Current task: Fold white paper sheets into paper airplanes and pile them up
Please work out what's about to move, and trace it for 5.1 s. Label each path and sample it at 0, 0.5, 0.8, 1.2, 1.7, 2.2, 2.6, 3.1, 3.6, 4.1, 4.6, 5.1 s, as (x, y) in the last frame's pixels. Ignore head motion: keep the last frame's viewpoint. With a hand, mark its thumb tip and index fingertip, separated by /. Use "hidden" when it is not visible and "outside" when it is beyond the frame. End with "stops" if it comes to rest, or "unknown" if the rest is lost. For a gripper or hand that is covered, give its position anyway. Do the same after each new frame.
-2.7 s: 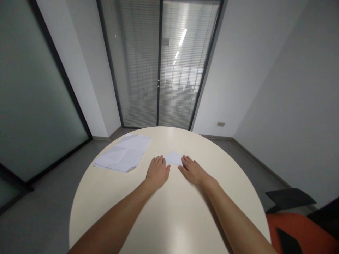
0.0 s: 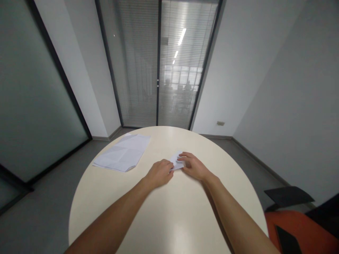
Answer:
folded white paper: (176, 162) (176, 160) (175, 158) (175, 157) (172, 159) (172, 157) (172, 157) (169, 157) stops
left hand: (172, 171)/(174, 169) (168, 163)/(170, 162) (166, 159)/(166, 159) (164, 158)/(164, 157) (161, 160)/(161, 156) (173, 170)/(176, 167) (177, 172)/(175, 165) (176, 172)/(174, 163) (176, 171)/(174, 163) (177, 173)/(177, 164) (181, 179)/(179, 168) (181, 179)/(178, 166)
right hand: (183, 167)/(177, 160) (183, 160)/(182, 161) (183, 160)/(183, 157) (186, 158)/(183, 156) (187, 160)/(184, 153) (186, 160)/(183, 154) (188, 160)/(184, 156) (185, 162)/(182, 158) (186, 163)/(180, 160) (184, 165)/(180, 159) (183, 167)/(179, 160) (182, 165)/(179, 165)

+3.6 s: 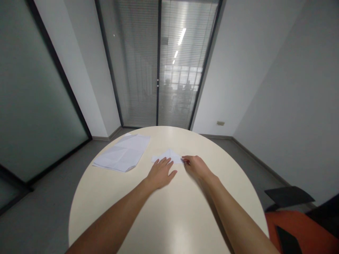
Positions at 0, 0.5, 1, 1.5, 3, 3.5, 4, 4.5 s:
left hand: (176, 171)/(174, 163) (178, 173)/(177, 164) (181, 179)/(180, 168) (181, 179)/(178, 166) (181, 179)/(179, 166) (167, 164)/(166, 159) (157, 159)/(157, 151) (157, 158)/(159, 156)
right hand: (187, 163)/(181, 160) (184, 165)/(180, 159) (183, 167)/(179, 160) (182, 165)/(179, 165) (184, 169)/(180, 167) (181, 167)/(178, 168) (189, 166)/(184, 166) (189, 165)/(184, 165)

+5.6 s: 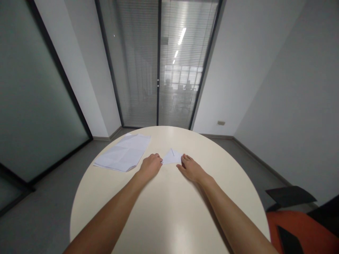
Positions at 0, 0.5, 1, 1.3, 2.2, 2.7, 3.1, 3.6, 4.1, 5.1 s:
left hand: (161, 164)/(163, 164) (158, 164)/(160, 165) (161, 164)/(162, 164) (159, 163)/(160, 165) (156, 164)/(157, 166) (161, 163)/(160, 165) (160, 161)/(160, 164) (160, 159)/(160, 161) (159, 157)/(159, 158) (168, 163)/(165, 161)
right hand: (178, 165)/(180, 159) (178, 165)/(180, 161) (178, 165)/(181, 159) (178, 165)/(180, 162) (179, 165)/(180, 161) (182, 163)/(180, 163) (186, 162)/(183, 159) (187, 158)/(185, 159) (189, 154)/(185, 153) (181, 157)/(176, 152)

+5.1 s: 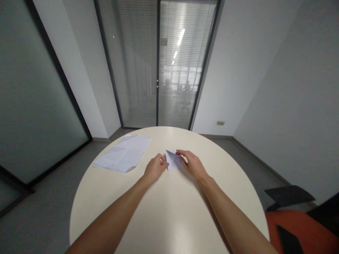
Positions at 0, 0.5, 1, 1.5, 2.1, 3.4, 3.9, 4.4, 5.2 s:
folded white paper: (173, 160) (172, 159) (173, 161) (172, 163) (172, 164) (176, 168) (176, 168) (176, 167) (174, 167)
left hand: (167, 164)/(165, 162) (166, 160)/(169, 154) (169, 166)/(170, 159) (170, 169)/(171, 163) (170, 169)/(170, 163) (173, 175)/(174, 167) (173, 175)/(175, 166) (171, 172)/(172, 163) (170, 172)/(171, 164)
right hand: (181, 158)/(176, 152) (176, 168)/(170, 162) (175, 168)/(171, 166) (174, 171)/(171, 163) (173, 169)/(172, 160) (180, 162)/(179, 157) unknown

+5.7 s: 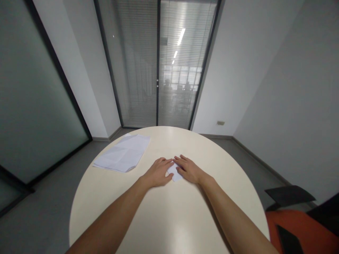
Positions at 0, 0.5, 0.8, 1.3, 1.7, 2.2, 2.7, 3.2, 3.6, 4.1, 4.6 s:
left hand: (172, 174)/(176, 164) (173, 174)/(174, 164) (173, 174)/(174, 165) (173, 174)/(174, 165) (173, 175)/(174, 165) (171, 170)/(170, 162) (170, 170)/(170, 161) (169, 169)/(171, 162) (168, 169)/(174, 166) (167, 168)/(173, 165) (166, 163)/(169, 163)
right hand: (177, 168)/(172, 160) (177, 168)/(172, 159) (177, 166)/(174, 159) (177, 165)/(173, 159) (182, 163)/(179, 158) (182, 164)/(179, 159) (183, 168)/(181, 168) (178, 173)/(176, 168) (180, 167)/(178, 166) (182, 163)/(180, 165) (183, 162)/(182, 165)

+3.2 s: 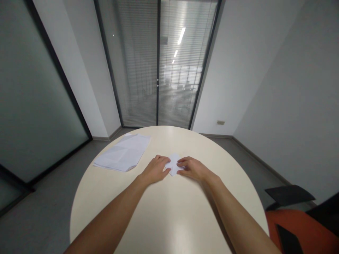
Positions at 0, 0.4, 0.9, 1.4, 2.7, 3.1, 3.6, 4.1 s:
folded white paper: (174, 164) (175, 163) (175, 164) (175, 165) (175, 166) (174, 167) (177, 172) (178, 170)
left hand: (169, 169)/(171, 162) (168, 168)/(174, 166) (167, 167)/(173, 164) (166, 162)/(169, 163) (164, 164)/(171, 163) (164, 165)/(171, 164) (169, 171)/(175, 170) (176, 174)/(177, 170)
right hand: (178, 172)/(176, 167) (180, 166)/(178, 166) (182, 163)/(180, 165) (183, 162)/(182, 165) (184, 162)/(178, 158) (179, 164)/(173, 162) (176, 166)/(170, 161) (177, 164)/(173, 162)

